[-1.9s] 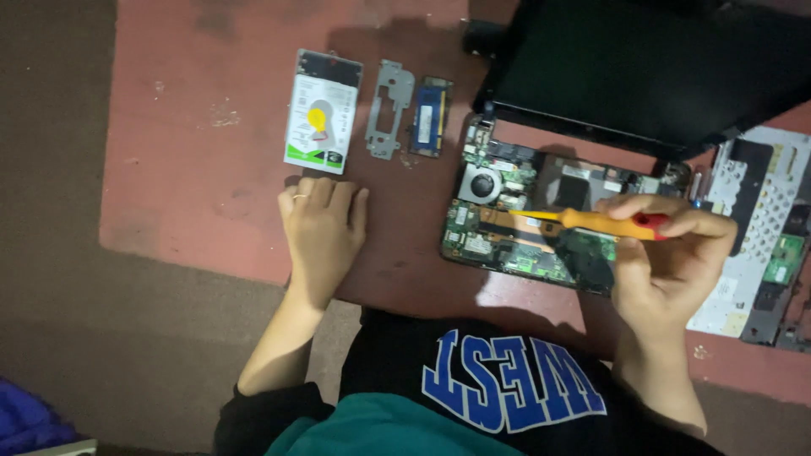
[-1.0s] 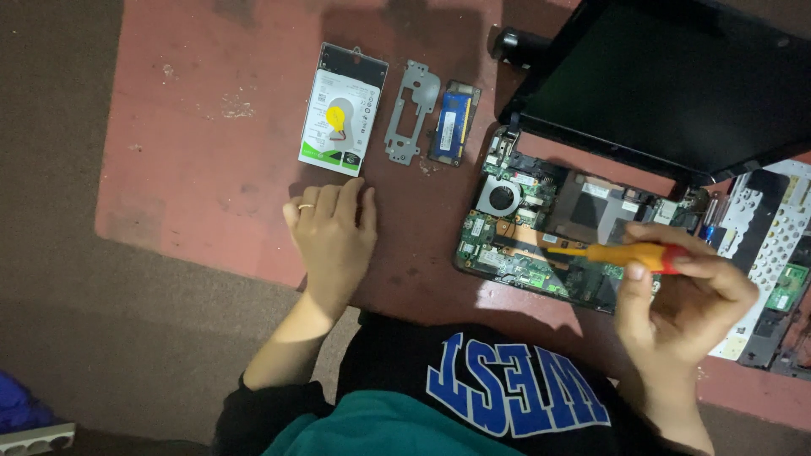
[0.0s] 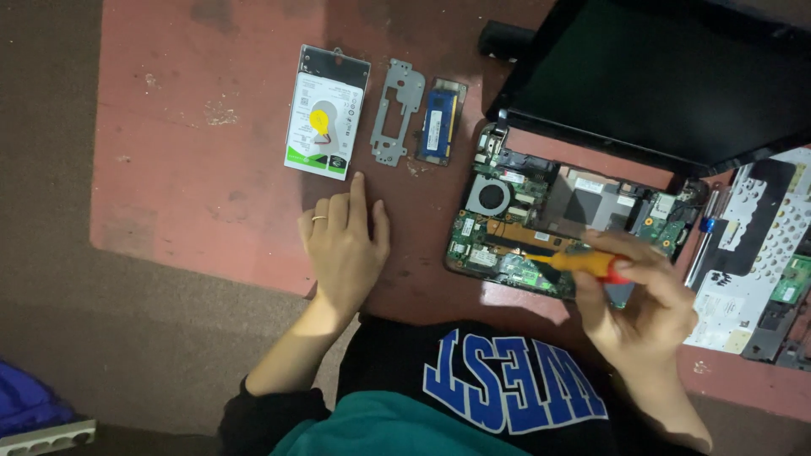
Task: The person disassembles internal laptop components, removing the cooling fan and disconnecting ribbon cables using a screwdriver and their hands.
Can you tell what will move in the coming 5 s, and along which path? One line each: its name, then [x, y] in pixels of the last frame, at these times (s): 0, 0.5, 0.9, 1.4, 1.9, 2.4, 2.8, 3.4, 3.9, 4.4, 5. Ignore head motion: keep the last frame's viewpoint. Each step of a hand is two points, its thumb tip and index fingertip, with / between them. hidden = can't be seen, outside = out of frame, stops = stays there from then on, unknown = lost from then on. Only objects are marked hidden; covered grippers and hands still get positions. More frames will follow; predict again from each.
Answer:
yellow screwdriver with red cap: [573, 262] [557, 275] [615, 241] [555, 196] [531, 199] [538, 205] [551, 192] [564, 210] [534, 231] [526, 219] [539, 211]
left hand: [377, 202]/[359, 177] [362, 202]/[350, 170] [489, 235]/[491, 199] [503, 238]/[498, 215] [495, 232]/[495, 216] [496, 233]/[498, 214] [499, 231]/[504, 206] [503, 237]/[501, 214] [496, 204]/[526, 198] [506, 208]/[513, 182] [510, 196]/[524, 183]
right hand: [579, 276]/[612, 262] [541, 292]/[562, 278] [595, 239]/[686, 257] [537, 203]/[588, 198] [527, 218]/[521, 227] [513, 226]/[533, 195] [550, 202]/[551, 173] [583, 224]/[570, 188] [555, 235]/[519, 223] [532, 223]/[511, 193] [552, 209]/[540, 173]

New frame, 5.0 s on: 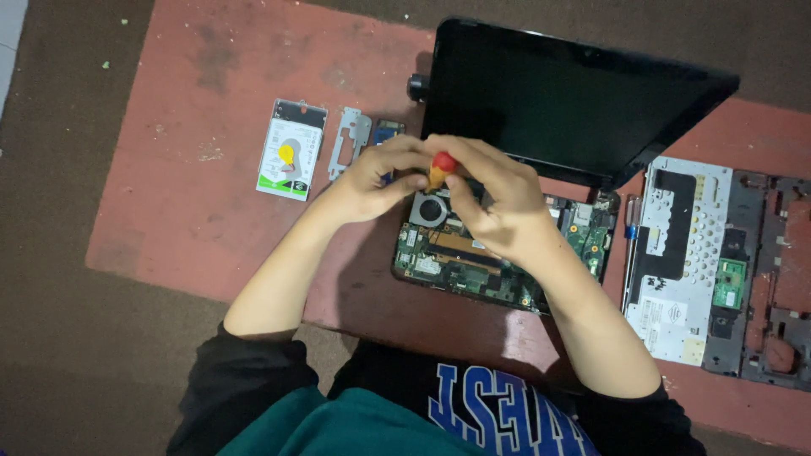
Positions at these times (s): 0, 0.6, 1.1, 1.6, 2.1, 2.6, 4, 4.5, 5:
left hand: [431, 181]/[443, 173] [438, 186]/[445, 176] [440, 200]/[445, 173] [438, 197]/[454, 182] [440, 205]/[453, 187] [447, 194]/[458, 178] [439, 200]/[444, 180] [434, 187]/[455, 173] [434, 183]/[453, 165]
right hand: [449, 174]/[430, 144] [444, 182]/[431, 151] [446, 188]/[438, 153] [442, 196]/[433, 165] [434, 191]/[418, 163] [437, 187]/[440, 139] [434, 197]/[433, 157] [450, 186]/[446, 162] [452, 182]/[447, 151]

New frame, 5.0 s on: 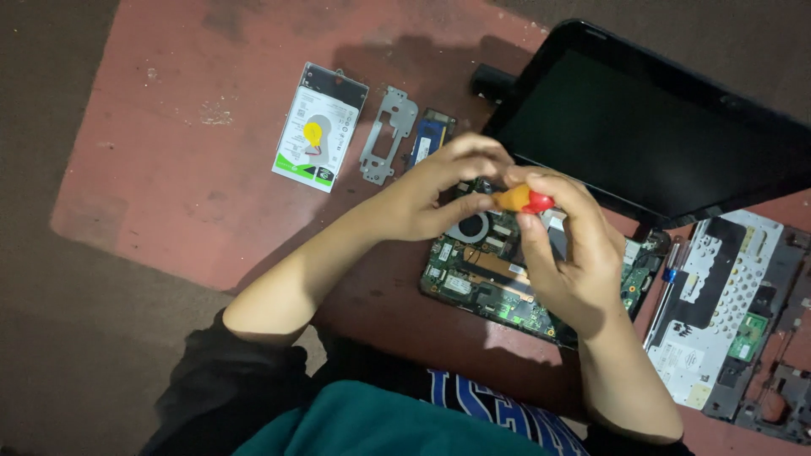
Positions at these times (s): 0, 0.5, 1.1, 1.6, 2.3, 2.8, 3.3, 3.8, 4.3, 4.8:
yellow screwdriver with red cap: [514, 199] [512, 196] [524, 209] [521, 222] [532, 203] [531, 205] [531, 191] [534, 195] [550, 199] outside
left hand: [494, 205]/[515, 184] [497, 201]/[507, 193] [512, 211]/[519, 184] [514, 213]/[514, 190] [511, 211]/[511, 184] [512, 210]/[521, 184] [494, 225]/[499, 175] [457, 213]/[462, 184] [466, 201]/[461, 186] [478, 163]/[480, 171]
right hand: [521, 212]/[528, 178] [525, 209]/[520, 171] [520, 217]/[505, 191] [507, 248]/[506, 194] [550, 221]/[523, 190] [519, 212]/[517, 185] [526, 202]/[526, 178] [548, 207]/[536, 195] [569, 212]/[557, 201] outside

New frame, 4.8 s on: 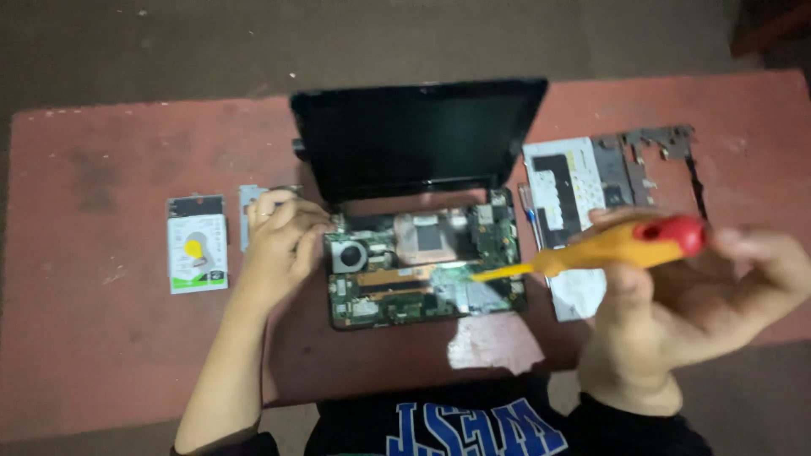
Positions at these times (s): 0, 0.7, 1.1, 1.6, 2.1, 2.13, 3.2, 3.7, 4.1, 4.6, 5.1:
yellow screwdriver with red cap: [577, 256] [561, 245] [563, 250] [561, 251] [566, 253] [566, 254] [565, 251] [567, 249] [567, 258] stops
small silver cooling fan: [350, 256] [350, 256] [350, 256] [350, 256] [350, 256] [350, 256] [376, 252] [375, 260] [369, 259] stops
left hand: [320, 228]/[330, 232] [193, 342]/[192, 346] [252, 288]/[248, 290] [260, 281]/[263, 284] [264, 285]/[268, 281] [264, 285]/[268, 281] [384, 263]/[364, 235] [385, 268]/[386, 250] [382, 265]/[382, 252] [381, 265]/[377, 237] [375, 263]/[377, 244]
right hand: [615, 266]/[701, 236] [557, 262]/[559, 244] [556, 279]/[550, 273] [560, 284]/[550, 278] [566, 284]/[551, 278] [566, 284]/[551, 278] [569, 280]/[561, 273] [568, 278]/[558, 271] [547, 269]/[536, 266] [378, 281]/[370, 231] [371, 273]/[364, 232]

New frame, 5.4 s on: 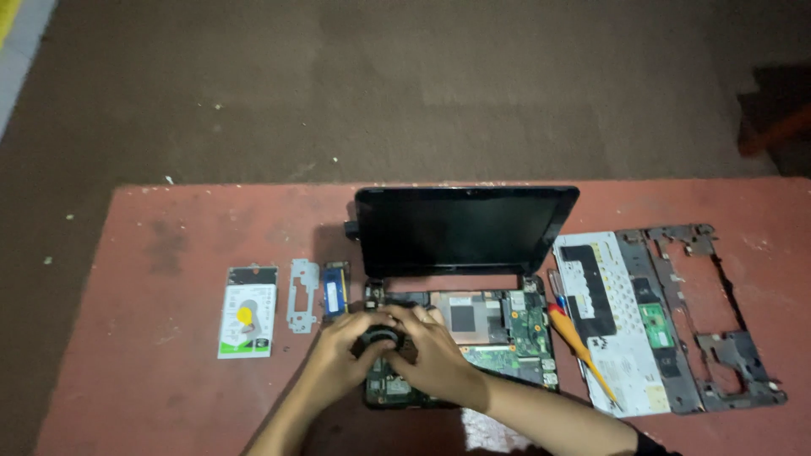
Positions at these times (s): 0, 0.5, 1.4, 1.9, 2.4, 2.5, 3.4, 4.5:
small silver cooling fan: [380, 338] [383, 329] [388, 325] [390, 322] [381, 320] [361, 314] [296, 364] [282, 354]
left hand: [391, 339]/[393, 320] [393, 335]/[396, 317] [395, 327]/[389, 312] [393, 327]/[393, 316] [391, 318]/[382, 305] [379, 315]/[365, 302] [317, 363]/[303, 346] [304, 365]/[308, 357]
right hand: [384, 346]/[378, 306] [392, 345]/[384, 308] [399, 337]/[382, 305] [403, 335]/[388, 310] [394, 330]/[387, 303] [386, 334]/[384, 300] [388, 331]/[380, 324] [391, 332]/[382, 334]

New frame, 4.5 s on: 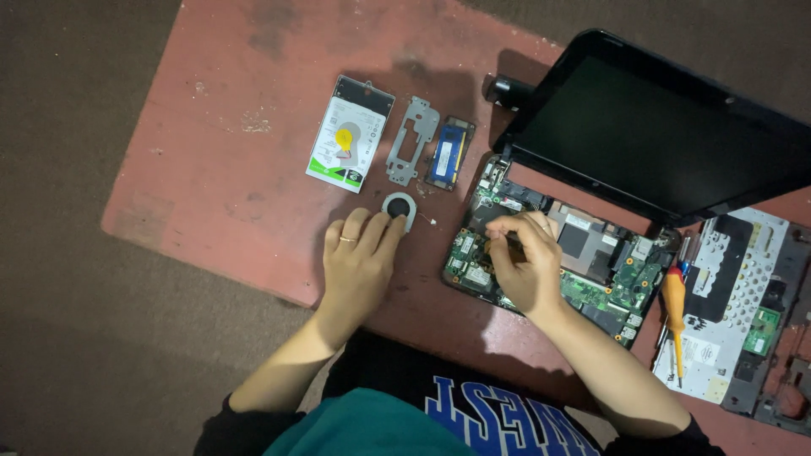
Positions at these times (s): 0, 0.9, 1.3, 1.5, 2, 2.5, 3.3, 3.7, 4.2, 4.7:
small silver cooling fan: [398, 210] [410, 195] stops
thin black cable: hidden hidden hidden hidden [483, 238] [471, 246] [475, 249] [488, 256] [485, 223] [484, 232]
left hand: [399, 227]/[403, 220] [399, 230]/[398, 218] [404, 218]/[402, 211] [455, 238]/[457, 220] [474, 251]/[463, 245] [460, 270]/[453, 253] [463, 281]/[457, 258] [477, 275]/[465, 273] [466, 228]/[461, 224] [472, 233]/[463, 233]
right hand: [497, 230]/[489, 229] [577, 252]/[571, 250] [638, 278]/[632, 279] [608, 279]/[602, 276] [605, 284]/[595, 282] [603, 282]/[593, 281] [596, 281]/[587, 280] stops

